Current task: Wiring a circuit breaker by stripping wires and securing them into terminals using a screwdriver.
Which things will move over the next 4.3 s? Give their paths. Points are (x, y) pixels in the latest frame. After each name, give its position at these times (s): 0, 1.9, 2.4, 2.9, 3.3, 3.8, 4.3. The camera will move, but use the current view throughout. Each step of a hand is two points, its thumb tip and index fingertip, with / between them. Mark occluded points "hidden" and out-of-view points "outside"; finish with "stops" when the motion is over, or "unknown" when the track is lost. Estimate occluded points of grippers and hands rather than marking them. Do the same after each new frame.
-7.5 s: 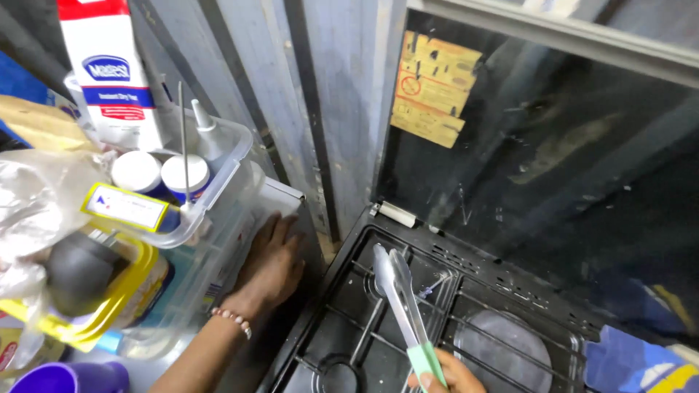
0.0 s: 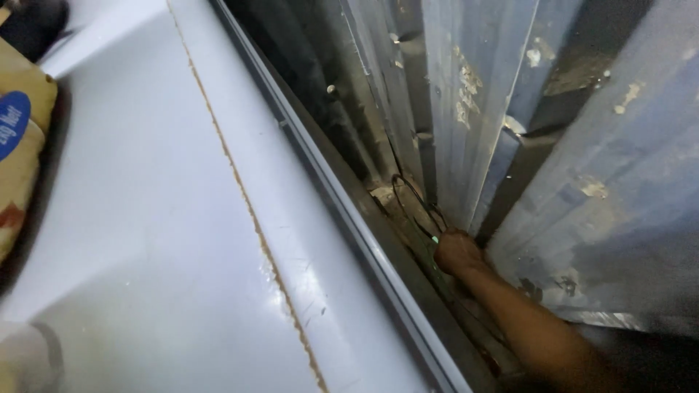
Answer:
metal tongs with green handles: (430, 230) (423, 233) (437, 228) (497, 273) outside hidden hidden
black cable with stripped wire ends: (406, 207) (405, 203) (415, 202) (474, 275) outside hidden hidden
right hand: (443, 246)/(452, 242) (429, 249)/(440, 246) (451, 236)/(453, 237) (525, 300)/(529, 278) outside unknown

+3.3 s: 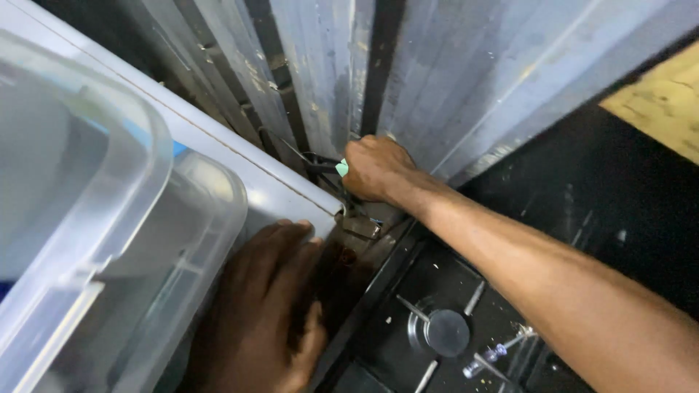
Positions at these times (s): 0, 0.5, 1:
metal tongs with green handles: (331, 167) (401, 161) outside
black cable with stripped wire ends: (317, 166) (344, 143) (539, 383)
left hand: (317, 309)/(319, 243) (323, 309)/(322, 246) (355, 313)/(351, 249)
right hand: (354, 173)/(359, 166) (452, 183)/(447, 178) outside

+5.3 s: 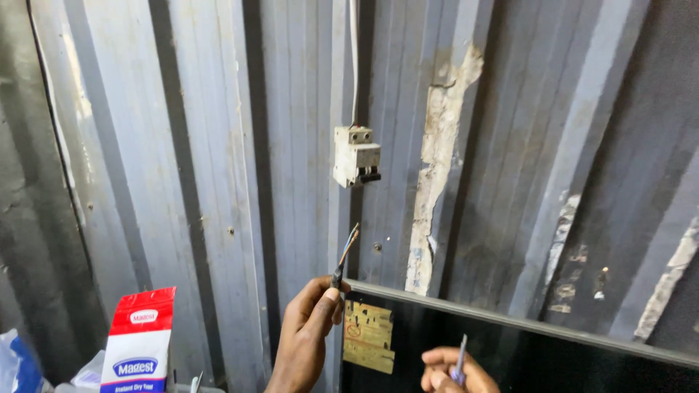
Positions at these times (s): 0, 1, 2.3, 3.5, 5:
clear purple tester screwdriver: (460, 364) (395, 259) (407, 139) (431, 121) (469, 163)
black cable with stripped wire ends: (337, 278) (359, 259) (358, 248) (371, 229) (367, 246)
white circuit breaker: (356, 156) (356, 156) (352, 162) (378, 158) (411, 142)
left hand: (333, 289)/(351, 294) (355, 263)/(360, 243) (362, 241)/(362, 246) (378, 217)/(372, 228) (379, 236)/(374, 239)
right hand: (432, 375)/(426, 359) (356, 256)/(363, 252) (364, 155)/(394, 157) (386, 146)/(428, 147) (443, 125)/(446, 141)

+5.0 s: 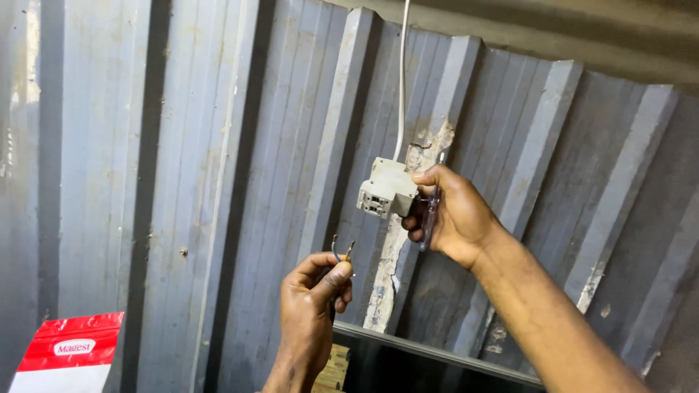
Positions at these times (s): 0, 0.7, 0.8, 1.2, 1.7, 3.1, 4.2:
clear purple tester screwdriver: (431, 213) (422, 220) (418, 221) (412, 203) (411, 200) (395, 212) (383, 274)
black cable with stripped wire ends: (337, 275) (335, 268) (335, 267) (334, 261) (335, 261) (329, 268) (310, 271)
white circuit breaker: (388, 189) (366, 202) (363, 202) (356, 202) (356, 206) (351, 208) (325, 197)
left hand: (350, 266)/(345, 269) (343, 259)/(339, 265) (344, 257)/(339, 263) (342, 253)/(338, 257) (343, 256)/(338, 260) (339, 252)/(335, 250) (314, 247)/(305, 236)
right hand: (415, 179)/(415, 192) (390, 196)/(398, 211) (385, 197)/(391, 210) (376, 198)/(389, 211) (374, 204)/(392, 218) (359, 207)/(388, 223) (378, 282)/(365, 253)

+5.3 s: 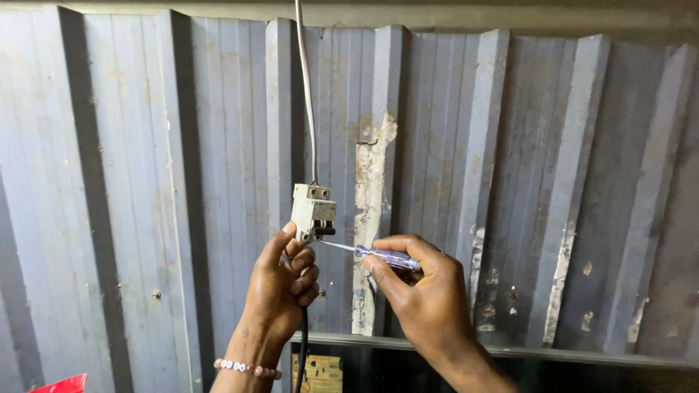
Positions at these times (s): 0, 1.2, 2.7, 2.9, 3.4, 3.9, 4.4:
clear purple tester screwdriver: (374, 253) (336, 254) (333, 254) (329, 255) (335, 256) (334, 252) (347, 288)
black cable with stripped wire ends: (303, 306) (293, 316) stops
white circuit breaker: (313, 213) (302, 217) (306, 217) (306, 217) (306, 216) (307, 216) (299, 216)
left hand: (294, 225)/(297, 247) (283, 232)/(283, 257) (284, 231)/(288, 256) (285, 232)/(284, 259) (283, 232)/(286, 257) (284, 232)/(290, 256) (277, 230)/(287, 250)
right hand: (368, 260)/(371, 252) (349, 265)/(338, 257) (339, 259)/(334, 249) (337, 263)/(331, 253) (324, 259)/(347, 254) (316, 259)/(338, 233) (368, 265)/(364, 277)

